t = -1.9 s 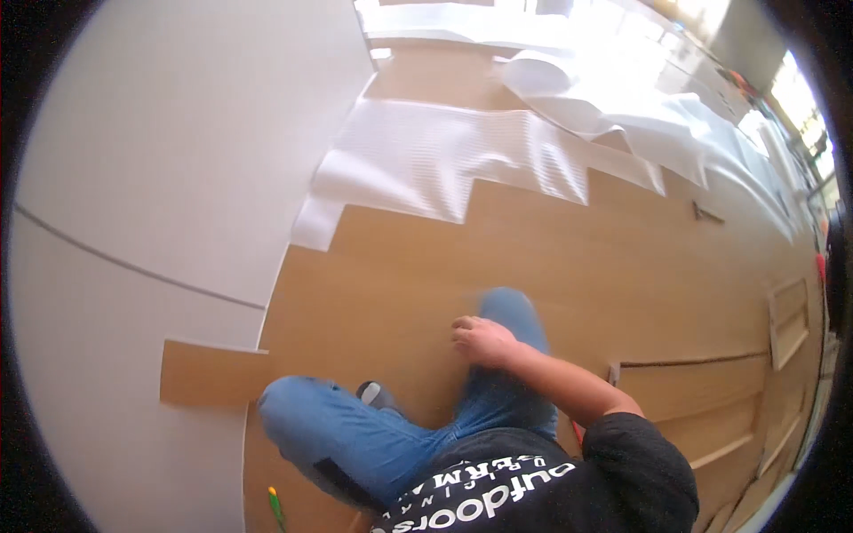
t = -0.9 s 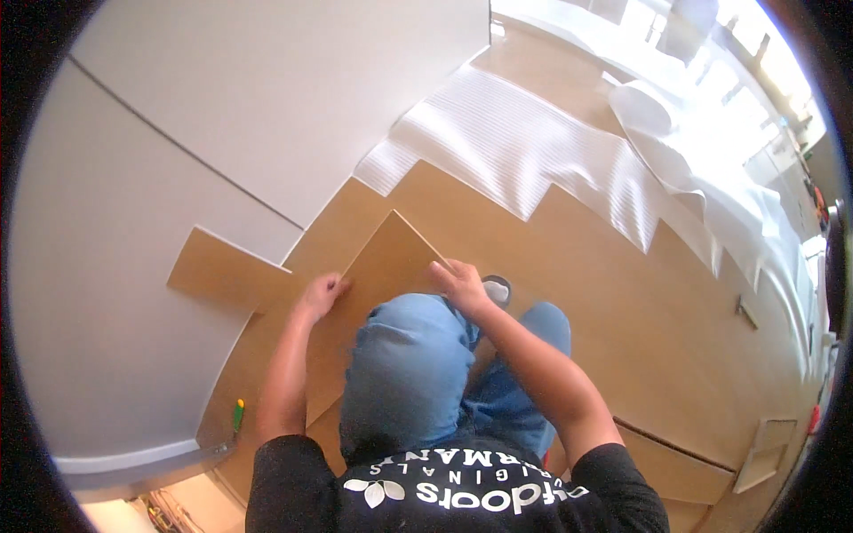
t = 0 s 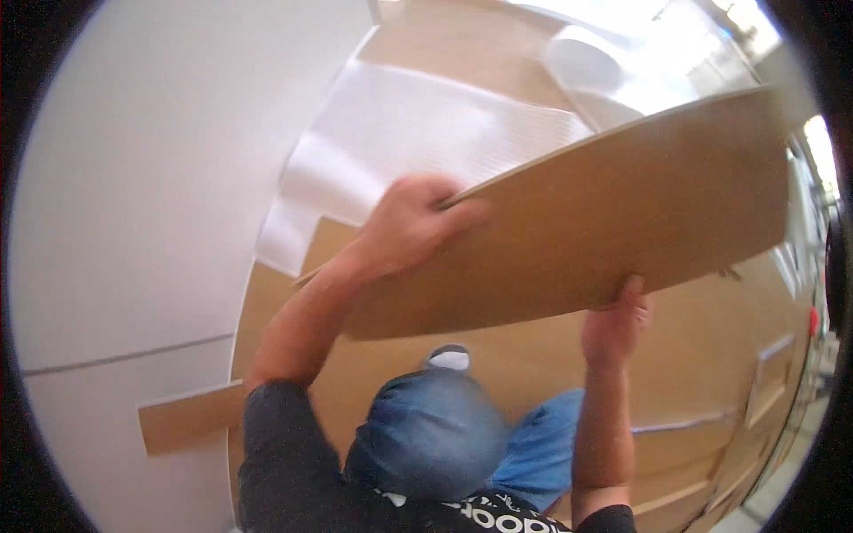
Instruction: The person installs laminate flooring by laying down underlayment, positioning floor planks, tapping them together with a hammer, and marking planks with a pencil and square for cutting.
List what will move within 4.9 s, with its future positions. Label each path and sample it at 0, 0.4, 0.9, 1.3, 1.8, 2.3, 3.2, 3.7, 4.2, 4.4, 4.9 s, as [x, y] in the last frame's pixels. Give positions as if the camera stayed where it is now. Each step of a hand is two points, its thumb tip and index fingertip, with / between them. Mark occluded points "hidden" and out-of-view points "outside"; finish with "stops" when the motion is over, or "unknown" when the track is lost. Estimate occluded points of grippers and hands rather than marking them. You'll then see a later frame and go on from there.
long oak-look floor plank: [573, 227] [529, 101] [423, 224] [416, 222] [414, 223] [409, 227] [406, 232] [446, 240] [436, 217] stops
full-length oak-look floor plank: [680, 450] [680, 450] [680, 450] [680, 450] [680, 450] [680, 450] [680, 450] [680, 450] [680, 450] [656, 449] [655, 444]
left hand: [478, 214]/[460, 221] [464, 154]/[472, 139] [406, 244]/[411, 240] [394, 240]/[402, 252] [337, 238]/[327, 238] [324, 230]/[306, 234] [312, 184]/[306, 164] [404, 244]/[407, 220] [371, 279]/[384, 259] [366, 282]/[375, 260] [333, 300]/[336, 275]
right hand: [631, 282]/[626, 253] [620, 306]/[615, 297] [586, 254]/[588, 255] [571, 227]/[576, 226] [566, 247]/[582, 240] [560, 270]/[567, 267] [555, 277]/[571, 266] [543, 271]/[555, 262] [604, 449]/[609, 456] [575, 462]/[580, 470] [574, 461]/[576, 458]

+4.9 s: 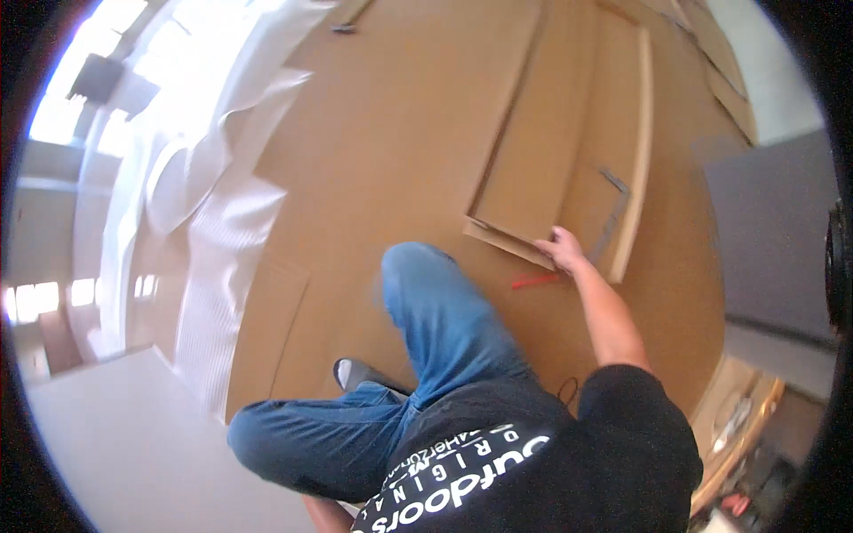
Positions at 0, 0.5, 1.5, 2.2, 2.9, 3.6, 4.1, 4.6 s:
long oak-look floor plank: [267, 340] [267, 340] [267, 340] [272, 352] [285, 353] [300, 349] [267, 359] [274, 366]
red pencil: [536, 281] [536, 281] [464, 176] [319, 223] [254, 284] [262, 292] [321, 244] [318, 227]
full-length oak-look floor plank: [540, 131] [567, 121] [561, 83] stops
left hand: [298, 438]/[287, 428] [281, 432]/[270, 422] [305, 425]/[302, 419] [272, 407]/[262, 411] [275, 407]/[262, 414] [276, 412]/[264, 418] [264, 419]/[268, 427] [270, 427]/[271, 427]
right hand: [535, 242]/[539, 233] [556, 228]/[556, 234] [462, 189]/[462, 183] [323, 232]/[329, 228] [249, 289]/[253, 292] [259, 301]/[254, 299] [312, 243]/[306, 230] [308, 237]/[316, 223]

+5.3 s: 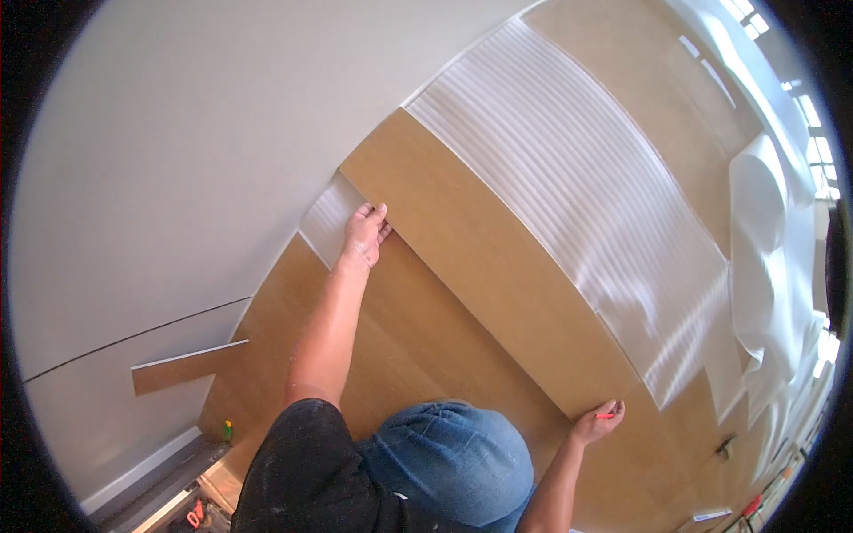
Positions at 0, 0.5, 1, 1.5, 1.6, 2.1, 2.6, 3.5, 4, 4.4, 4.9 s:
long oak-look floor plank: [486, 260] [484, 268] [429, 318] [425, 321] [423, 319] [439, 336] [434, 336] [428, 337] [428, 336] [455, 347] [542, 266]
red pencil: [606, 416] [607, 412] [561, 453] [549, 458] [546, 460] [544, 461] [556, 435] [548, 394] [545, 397] [550, 458] [646, 412]
left hand: [383, 204]/[384, 202] [380, 202]/[379, 205] [332, 269]/[336, 260] [334, 270]/[339, 262] stops
right hand: [613, 401]/[620, 401] [613, 396]/[621, 397] [566, 439]/[576, 437] [551, 444]/[562, 441] [549, 445]/[558, 441] [550, 446]/[562, 441] [558, 417]/[561, 403] [535, 377]/[539, 374] [533, 379]/[536, 377] [559, 444]/[573, 437] [649, 400]/[656, 398]

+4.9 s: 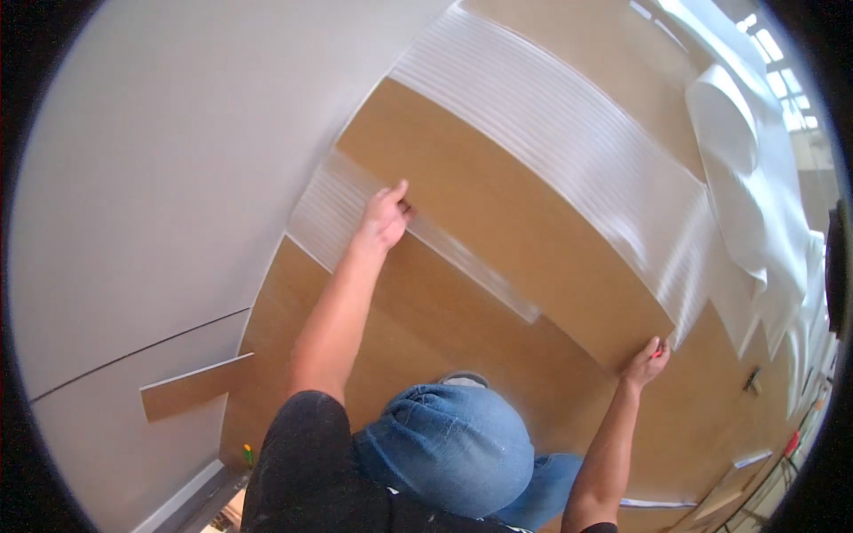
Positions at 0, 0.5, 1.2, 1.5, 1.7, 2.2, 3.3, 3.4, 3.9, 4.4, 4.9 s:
long oak-look floor plank: [513, 220] [530, 176] [518, 186] [517, 190] [519, 192] [517, 191] [492, 156] [509, 169] [503, 223] [483, 235] [510, 266]
red pencil: [657, 353] [672, 293] [661, 297] [615, 285] [602, 283] [600, 281] [635, 468] [616, 524] [616, 499] [614, 463] [607, 410]
steel try square: hidden hidden hidden hidden hidden hidden hidden hidden outside outside [555, 337]
left hand: [401, 182]/[406, 185] [414, 139]/[419, 147] [400, 133]/[399, 141] [400, 133]/[397, 139] [400, 132]/[398, 140] [395, 131]/[393, 138] [368, 142]/[373, 137] [342, 159]/[350, 153] [367, 244]/[377, 246] [345, 278]/[349, 290] [523, 310]/[532, 352]
right hand: [657, 339]/[664, 338] [667, 279]/[669, 281] [663, 280]/[676, 276] [605, 269]/[597, 261] [580, 274]/[582, 270] [579, 271]/[580, 268] [644, 448]/[647, 440] [623, 512]/[628, 505] [503, 499]/[491, 499] [533, 529]/[526, 528] [609, 396]/[623, 393]

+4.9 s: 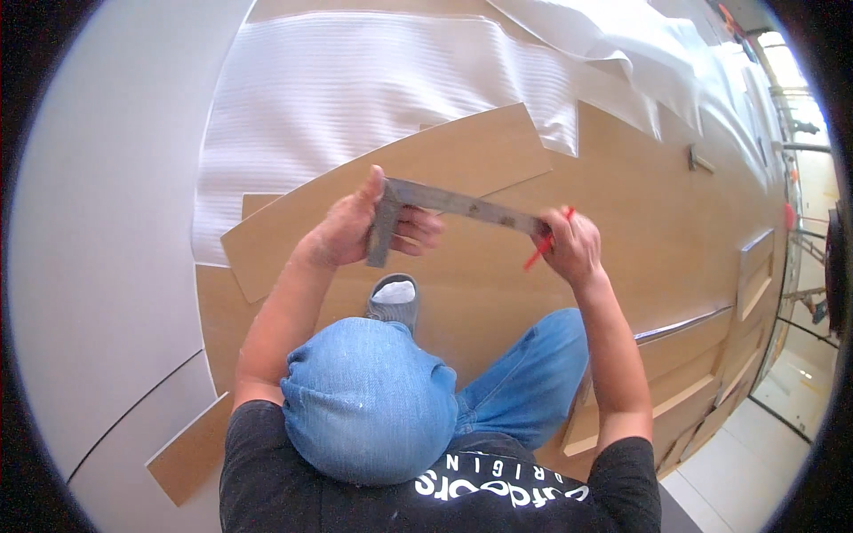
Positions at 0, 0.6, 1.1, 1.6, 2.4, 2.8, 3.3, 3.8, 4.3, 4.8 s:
red pencil: [549, 240] [514, 244] [507, 238] [506, 237] [505, 237] [481, 227] stops
steel try square: [446, 203] [431, 172] [436, 170] [441, 168] [434, 166] stops
left hand: [367, 174]/[416, 213] [437, 239]/[446, 218] [434, 239]/[431, 219] [444, 237]/[438, 196] [447, 233]/[448, 188] [451, 233]/[449, 187] unknown
right hand: [543, 228]/[549, 214] [497, 239]/[513, 217] [495, 233]/[504, 219] [494, 231]/[503, 218] [495, 230]/[504, 218] [472, 218]/[477, 213] stops

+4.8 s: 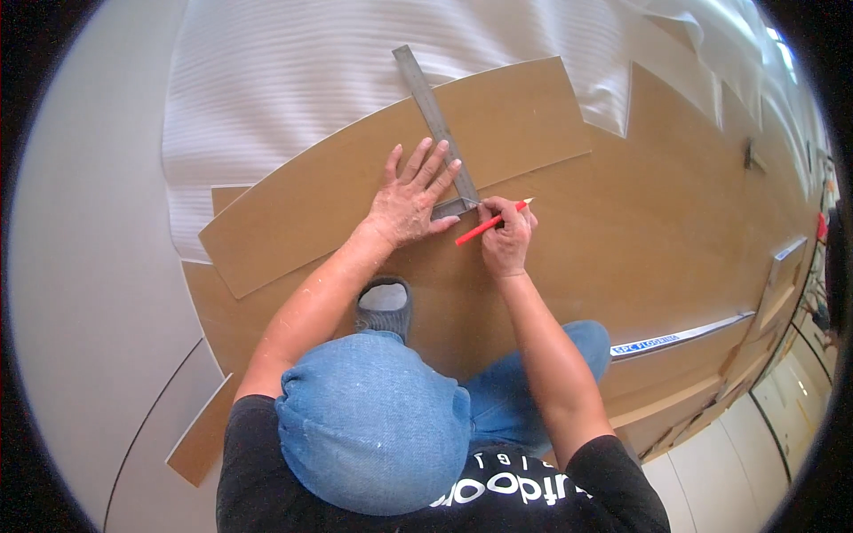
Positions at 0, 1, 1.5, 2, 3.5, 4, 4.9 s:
long oak-look floor plank: [391, 160] [391, 160] [391, 160] [391, 160] [407, 159] [323, 136] hidden
red pencil: [493, 221] [485, 118] [466, 112] [489, 183] [598, 274] [605, 407] [580, 400]
steel try square: [440, 131] [444, 130] [444, 129] hidden [539, 318] stops
right hand: [483, 209]/[487, 206] [468, 112]/[469, 106] [458, 110]/[457, 99] [482, 180]/[479, 168] [581, 280]/[591, 273] [610, 404]/[607, 408] [583, 380]/[581, 388]

